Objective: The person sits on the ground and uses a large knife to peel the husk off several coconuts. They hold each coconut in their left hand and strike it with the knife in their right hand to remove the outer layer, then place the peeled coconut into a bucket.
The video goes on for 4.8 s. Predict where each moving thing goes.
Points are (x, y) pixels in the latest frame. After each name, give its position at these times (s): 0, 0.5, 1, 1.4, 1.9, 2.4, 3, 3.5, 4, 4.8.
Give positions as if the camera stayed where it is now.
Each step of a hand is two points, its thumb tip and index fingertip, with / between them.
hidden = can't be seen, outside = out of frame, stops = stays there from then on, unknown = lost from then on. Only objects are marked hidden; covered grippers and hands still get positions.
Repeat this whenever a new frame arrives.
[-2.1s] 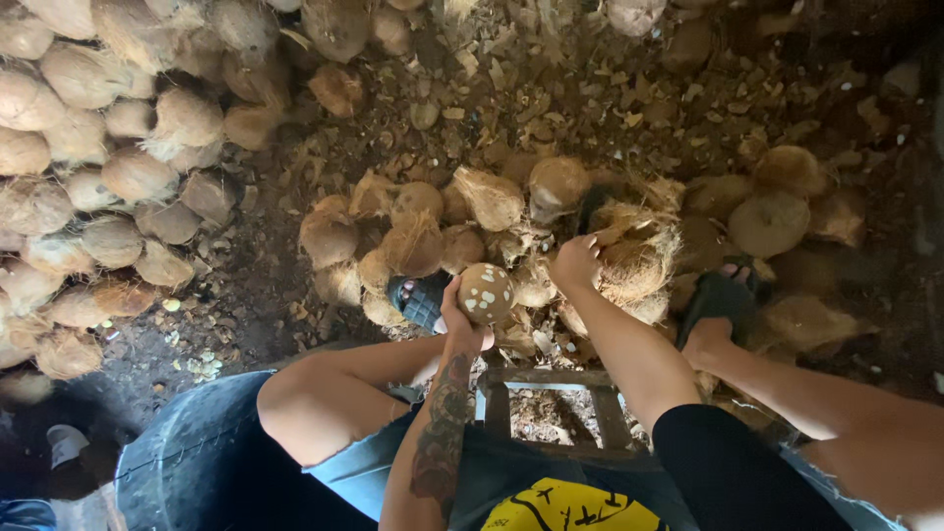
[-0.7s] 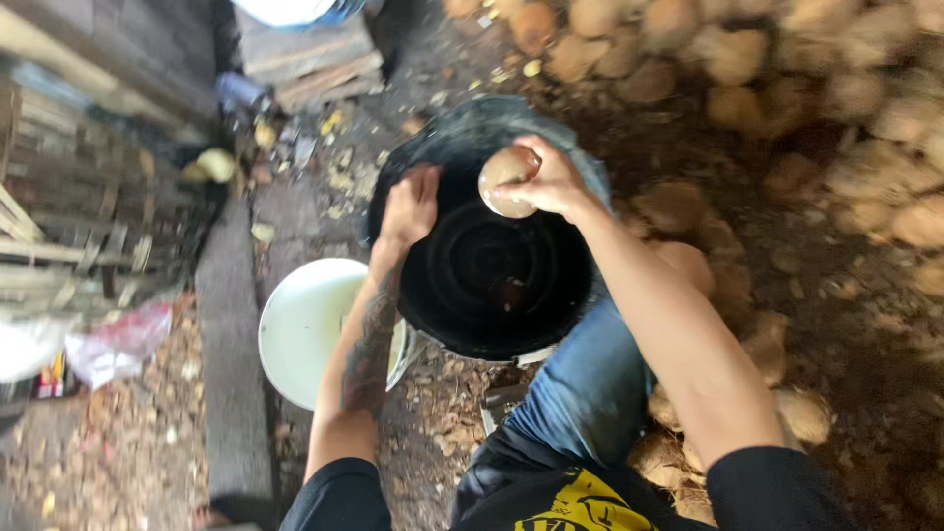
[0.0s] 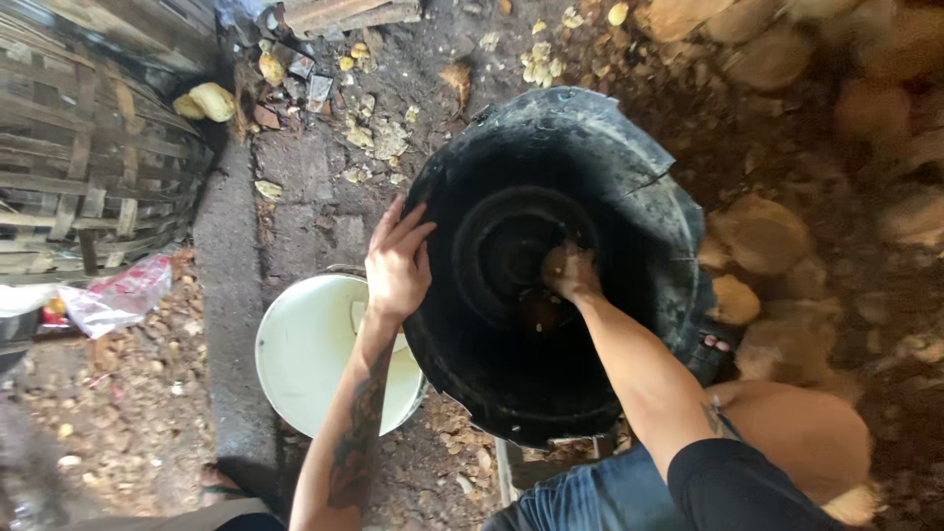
brown coconut: (767, 510) (767, 510) (767, 510) (767, 510) (767, 510) (767, 510) (740, 447) (784, 494) outside outside
left hand: (424, 250)/(435, 233) (420, 261)/(434, 249) (431, 251)/(439, 234) (473, 238)/(473, 210) outside (762, 491)/(746, 485) (718, 440)/(735, 413) (786, 518)/(808, 430) outside outside
right hand: (541, 282)/(562, 246) (546, 284)/(567, 259) (551, 256)/(558, 251) (746, 248)/(750, 229) outside outside (805, 518)/(787, 526) outside outside outside

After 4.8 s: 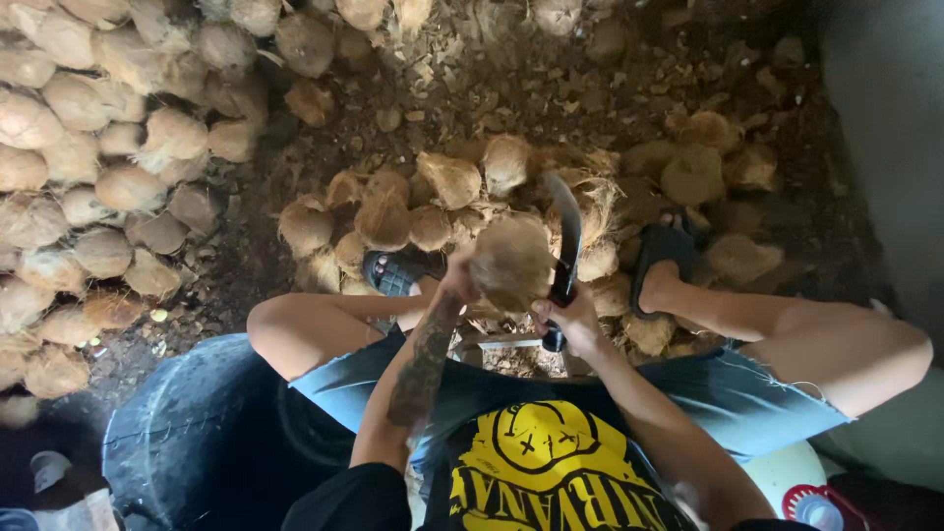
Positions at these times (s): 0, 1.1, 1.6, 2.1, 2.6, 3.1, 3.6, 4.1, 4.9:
large curved knife: (568, 258) hidden (542, 321) (530, 307) (526, 307) (506, 293) (508, 290) (515, 299) (525, 304)
brown coconut: (512, 261) (474, 258) (473, 255) (477, 254) (475, 254) (475, 252) (477, 253) (479, 254) (485, 251)
left hand: (478, 229)/(509, 228) (445, 235)/(468, 235) (444, 243)/(467, 241) (447, 239)/(469, 236) (442, 241)/(466, 233) (449, 237)/(474, 235) (447, 238)/(472, 236) (445, 238)/(471, 235) (455, 227)/(480, 221)
right hand: (527, 303)/(546, 307) (529, 364)/(525, 358) (528, 360)/(521, 342) (539, 357)/(537, 356) (533, 357)/(531, 356) (532, 353)/(529, 341) (546, 334)/(550, 357) (543, 341)/(551, 354) (541, 385)/(550, 408)

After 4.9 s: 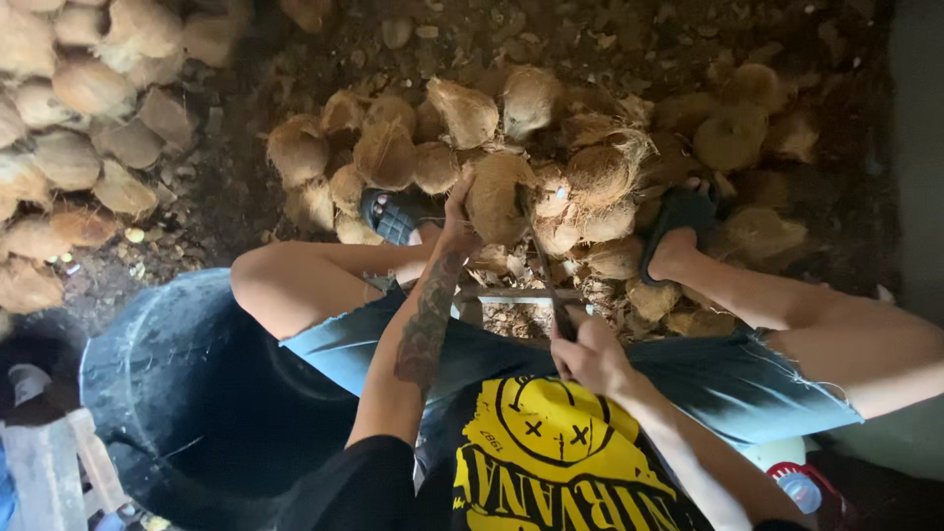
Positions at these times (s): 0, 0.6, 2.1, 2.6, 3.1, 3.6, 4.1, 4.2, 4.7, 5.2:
large curved knife: (544, 265) (637, 364) (563, 305) (548, 274) (538, 252) (548, 263) (516, 246) (555, 251) (664, 349) (623, 260)
left hand: (472, 169)/(499, 165) (470, 178)/(502, 180) (475, 170)/(503, 174) (456, 164)/(507, 166) (476, 167)/(505, 176) (475, 168)/(498, 184) (469, 172)/(500, 181) (471, 173)/(502, 181) (462, 177)/(496, 183) (456, 166)/(492, 168)
right hand: (551, 351)/(559, 376) (555, 356)/(559, 355) (538, 336)/(548, 353) (549, 351)/(566, 365) (552, 329)/(558, 318) (561, 315)/(568, 313) (540, 334)/(550, 325) (563, 306)/(566, 311) (560, 319)/(567, 321) (564, 325)/(567, 324)

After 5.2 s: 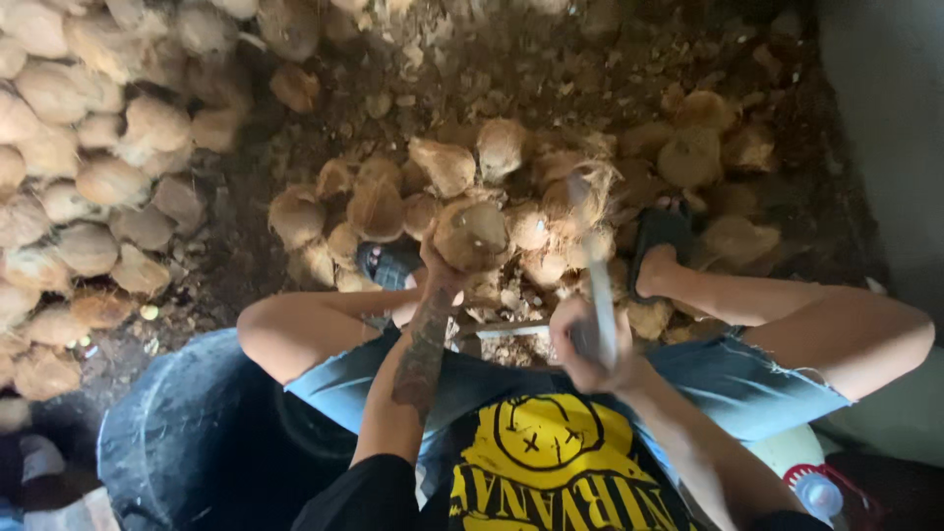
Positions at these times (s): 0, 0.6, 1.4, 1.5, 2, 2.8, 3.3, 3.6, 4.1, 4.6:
large curved knife: (596, 280) (582, 241) (641, 309) (598, 306) (643, 323) (553, 279) (531, 277) (622, 264) (554, 238) (544, 264)
left hand: (435, 215)/(468, 214) (460, 227)/(487, 227) (447, 212)/(478, 223) (446, 204)/(474, 213) (454, 221)/(478, 228) (440, 237)/(447, 233) (449, 220)/(467, 216) (454, 220)/(476, 219) (433, 225)/(454, 228) (472, 230)/(475, 224)
right hand: (551, 348)/(555, 347) (559, 319)/(563, 338) (548, 329)/(548, 327) (538, 336)/(540, 332) (541, 334)/(545, 336) (538, 331)/(544, 340) (539, 328)/(548, 339) (550, 330)/(554, 331) (545, 315)/(566, 335) (552, 333)/(561, 343)

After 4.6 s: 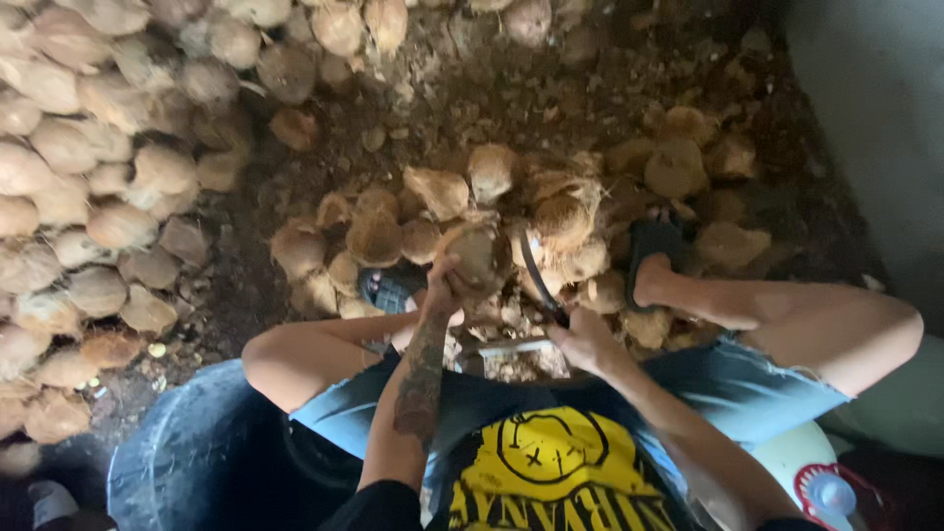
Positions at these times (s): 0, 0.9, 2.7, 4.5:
large curved knife: (537, 277) (499, 281) (588, 382) (637, 384)
left hand: (463, 248)/(467, 242) (443, 242)/(460, 222) (456, 235)/(447, 235) (450, 235)/(462, 228)
right hand: (550, 345)/(559, 354) (517, 348)/(529, 358) (526, 349)/(533, 349) (540, 329)/(543, 346)

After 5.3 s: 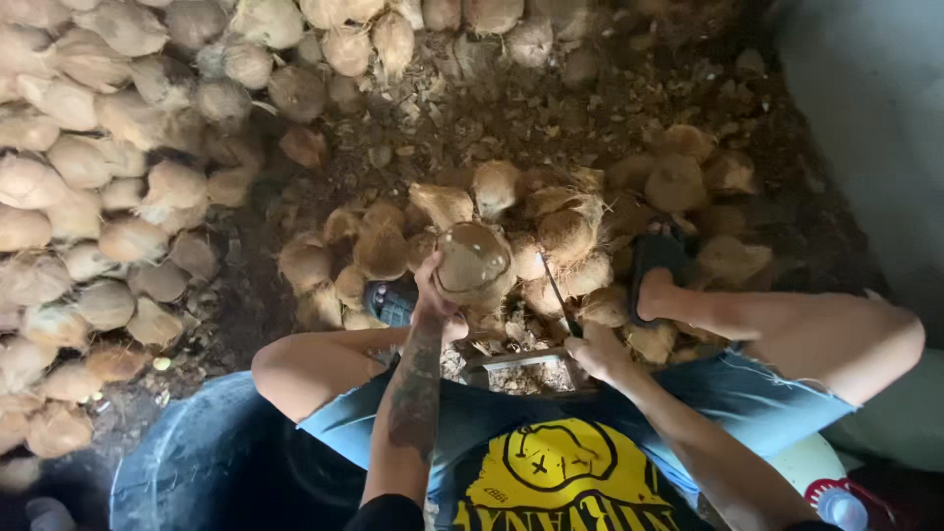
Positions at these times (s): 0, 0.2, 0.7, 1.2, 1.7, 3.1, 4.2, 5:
large curved knife: (558, 292) (591, 268) (544, 258) (539, 266) (528, 286) (630, 360) (651, 319) (535, 305)
left hand: (447, 247)/(464, 235) (468, 258)/(469, 245) (463, 252)/(470, 245) (470, 264)/(484, 260) (463, 254)/(477, 258) (453, 250)/(464, 249) (459, 250)/(463, 238) (433, 244)/(456, 250)
right hand: (563, 351)/(572, 356) (551, 348)/(558, 350) (554, 343)/(559, 343) (553, 353)/(560, 360) (554, 355)/(556, 364) (559, 377)/(566, 378) (583, 415)/(634, 375) (540, 354)/(544, 353)

